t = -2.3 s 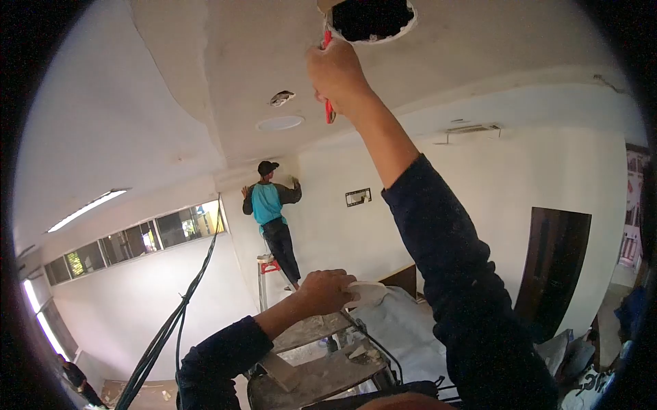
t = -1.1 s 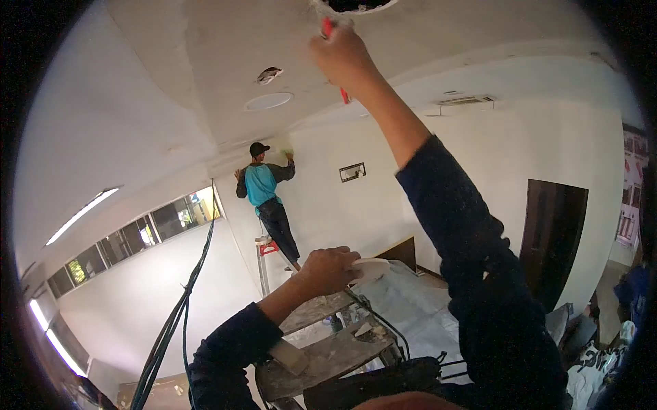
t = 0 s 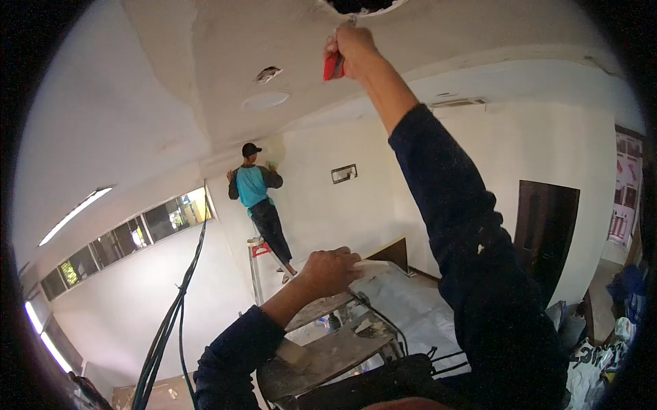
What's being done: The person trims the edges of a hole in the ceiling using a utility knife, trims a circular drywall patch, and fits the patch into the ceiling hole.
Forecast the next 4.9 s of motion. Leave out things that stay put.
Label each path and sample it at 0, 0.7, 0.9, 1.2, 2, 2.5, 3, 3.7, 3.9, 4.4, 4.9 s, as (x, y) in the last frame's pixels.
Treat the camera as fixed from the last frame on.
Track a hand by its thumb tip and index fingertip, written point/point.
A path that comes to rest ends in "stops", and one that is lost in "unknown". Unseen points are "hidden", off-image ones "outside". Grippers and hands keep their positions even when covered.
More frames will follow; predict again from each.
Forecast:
red utility knife: (338, 53) (358, 63) (335, 47) (331, 46) (352, 36) (335, 48) (336, 31) (339, 28) (345, 26) (354, 26) (400, 45)
right hand: (330, 31)/(329, 41) (342, 40)/(347, 51) (317, 28)/(325, 39) (313, 23)/(322, 30) (329, 28)/(338, 30) (318, 28)/(325, 29) (322, 26)/(330, 31) (332, 35)/(337, 32) (341, 35)/(346, 34) (357, 36)/(362, 37) (372, 27)/(374, 34)

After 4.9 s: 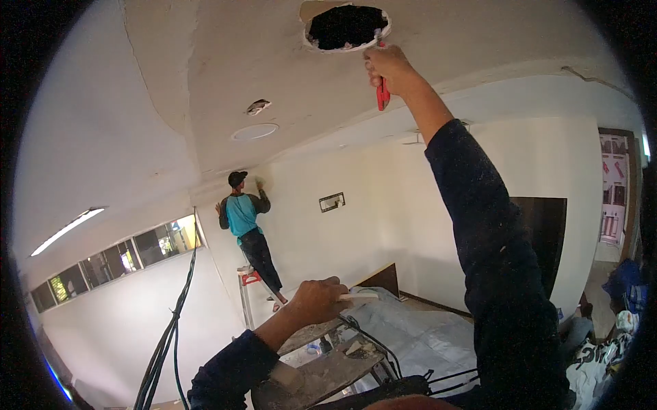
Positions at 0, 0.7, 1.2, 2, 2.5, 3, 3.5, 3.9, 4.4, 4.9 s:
red utility knife: (382, 78) (419, 296) (419, 316) (444, 321) (448, 327) (448, 330) (430, 329) (437, 323) (444, 326) (459, 333)
round drywall patch: (352, 297) (381, 293) (387, 310) (417, 305) (420, 313) (420, 316) (401, 319) (409, 313) (417, 314) (435, 319)
left hand: (349, 306)/(344, 295) (370, 231)/(366, 221) (326, 45)/(333, 43) (328, 43)/(334, 40) (324, 37)/(328, 32) (340, 35)/(343, 30) (330, 34)/(333, 29) (329, 38)/(331, 32) (329, 26)/(327, 20) (353, 16)/(347, 12)
right hand: (356, 61)/(357, 67) (398, 298)/(398, 296) (406, 310)/(407, 314) (434, 308)/(434, 311) (437, 317)/(437, 317) (436, 319)/(436, 318) (418, 320)/(421, 323) (425, 316)/(425, 317) (432, 317)/(433, 319) (449, 322)/(449, 322)

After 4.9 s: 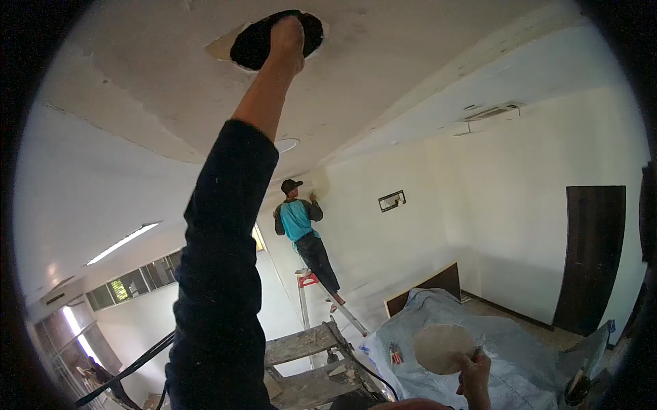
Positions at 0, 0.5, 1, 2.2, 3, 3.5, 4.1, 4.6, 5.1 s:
left hand: (298, 22)/(296, 19) (296, 14)/(312, 9) (290, 15)/(312, 3) outside (258, 20)/(262, 11) (263, 23)/(265, 13) (296, 36)/(297, 29) (306, 39)/(307, 32) (320, 45)/(319, 39)

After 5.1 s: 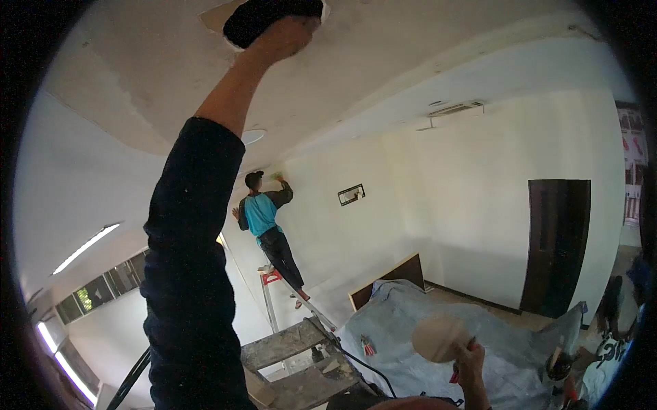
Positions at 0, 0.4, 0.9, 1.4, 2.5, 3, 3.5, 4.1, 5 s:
red utility knife: (465, 356) (492, 249) (367, 33) (345, 18) (353, 13) (311, 5) outside outside (365, 45)
round drywall patch: (441, 337) (448, 216) (298, 34) (285, 25) (286, 19) (269, 22) (278, 19) stops
left hand: (312, 29)/(309, 23) (328, 39)/(306, 19) (249, 39)/(274, 51) (252, 37)/(260, 47) (230, 23)/(259, 36) (222, 43)/(286, 40) (230, 23)/(279, 32) (230, 29)/(272, 30) outside/(270, 9)
right hand: (455, 342)/(457, 342) (470, 234)/(474, 233) (326, 38)/(358, 32) (306, 31)/(342, 15) (323, 11)/(338, 4) outside outside (314, 0)/outside (336, 31)/(345, 34)

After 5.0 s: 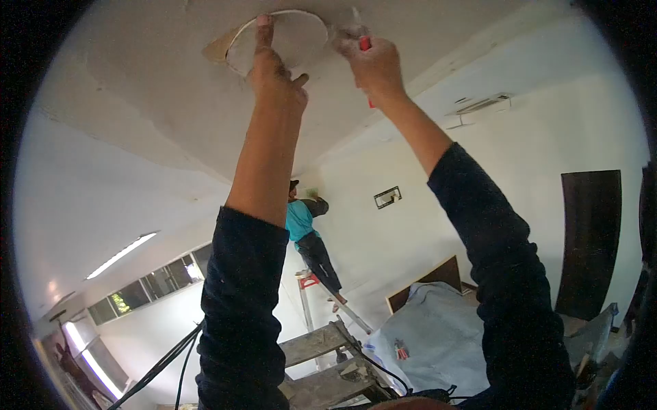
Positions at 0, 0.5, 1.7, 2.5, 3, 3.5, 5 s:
red utility knife: (365, 53) (349, 50) (341, 23) (275, 23) (277, 27) (338, 29) (343, 39)
round drywall patch: (278, 44) (283, 48) (353, 327) (358, 345) stops
left hand: (264, 17)/(267, 32) (281, 24)/(251, 51) (344, 332)/(351, 319) (347, 346)/(353, 337) (344, 344)/(355, 336) stops
right hand: (334, 45)/(345, 45) (324, 43)/(335, 43) (327, 36)/(348, 18) (270, 43)/(300, 19) (259, 37)/(283, 23) (292, 32)/(326, 16) (304, 24)/(327, 37)

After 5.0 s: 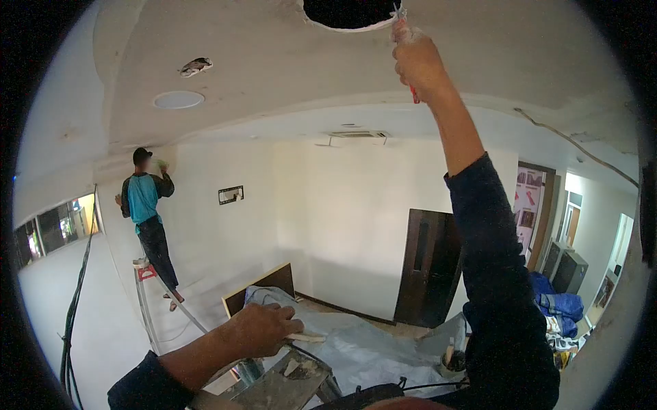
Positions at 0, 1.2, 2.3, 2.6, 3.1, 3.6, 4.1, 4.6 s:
red utility knife: (407, 53) (392, 62) (380, 62) (390, 57) (377, 63) (360, 73) (324, 61) (309, 32)
right hand: (399, 22)/(392, 40) (390, 30)/(383, 43) (380, 29)/(368, 43) (389, 28)/(379, 39) (382, 32)/(370, 39) (370, 43)/(351, 51) (339, 35)/(320, 36) (314, 11)/(302, 27)

